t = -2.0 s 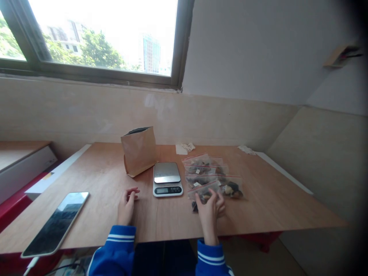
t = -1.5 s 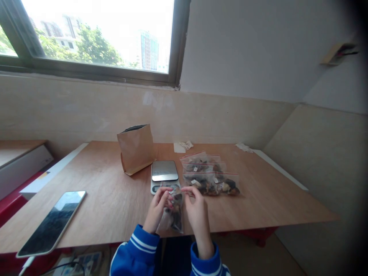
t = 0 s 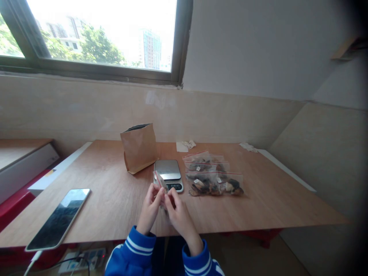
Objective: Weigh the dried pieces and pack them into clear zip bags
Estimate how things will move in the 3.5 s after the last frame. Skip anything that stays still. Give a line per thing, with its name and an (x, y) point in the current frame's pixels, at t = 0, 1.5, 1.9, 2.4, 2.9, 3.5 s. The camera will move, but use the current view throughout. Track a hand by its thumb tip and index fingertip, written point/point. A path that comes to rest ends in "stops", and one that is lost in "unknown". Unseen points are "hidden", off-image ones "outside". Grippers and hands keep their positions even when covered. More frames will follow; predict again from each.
clear zip bag: (163, 196) (170, 194) (161, 177) (151, 178) (149, 178) (147, 177)
left hand: (165, 190)/(162, 195) (162, 186)/(173, 183) (153, 170)/(161, 167) (144, 172)/(149, 169) unknown
right hand: (165, 196)/(166, 202) (185, 191)/(180, 198) (174, 175)/(165, 171) (149, 170)/(146, 167) (145, 179)/(145, 172) (146, 178)/(141, 175)

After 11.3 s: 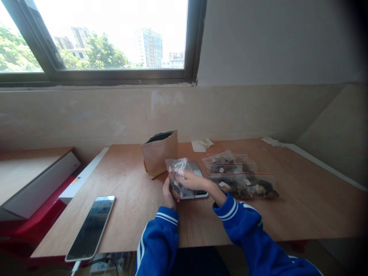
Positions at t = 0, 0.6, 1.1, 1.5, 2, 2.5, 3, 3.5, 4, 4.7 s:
clear zip bag: (178, 178) (174, 180) (175, 181) (171, 179) (166, 175) (168, 175) (166, 175) (168, 176) (166, 176) (170, 175)
bunch of brown dried pieces: (176, 185) (171, 184) (172, 185) (169, 179) (173, 149) (156, 127) (157, 134) hidden hidden hidden
left hand: (170, 178)/(178, 179) (167, 178)/(175, 179) (168, 179)/(172, 181) (166, 179)/(169, 178) (164, 179)/(166, 172) (163, 179)/(166, 172) (162, 180)/(166, 172) (162, 180)/(165, 173) (162, 180)/(164, 172) (164, 179)/(167, 172)
right hand: (174, 176)/(170, 180) (173, 190)/(167, 183) (171, 186)/(164, 184) (174, 179)/(167, 176) (176, 147)/(174, 144) (157, 128)/(154, 126) (156, 137)/(152, 134) (152, 142)/(155, 138) (146, 125)/(149, 129) (151, 138)/(153, 142)

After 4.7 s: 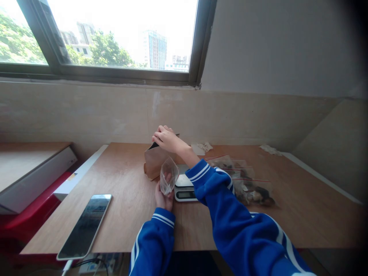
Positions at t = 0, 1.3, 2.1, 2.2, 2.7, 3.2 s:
clear zip bag: (168, 176) (176, 177) (168, 177) stops
left hand: (163, 180)/(166, 172) (168, 182)/(167, 173) (161, 180)/(161, 177) stops
right hand: (153, 138)/(155, 142) (173, 189)/(169, 181) (171, 189)/(171, 188) (172, 180)/(171, 181) (157, 129)/(157, 129) (160, 124)/(158, 126)

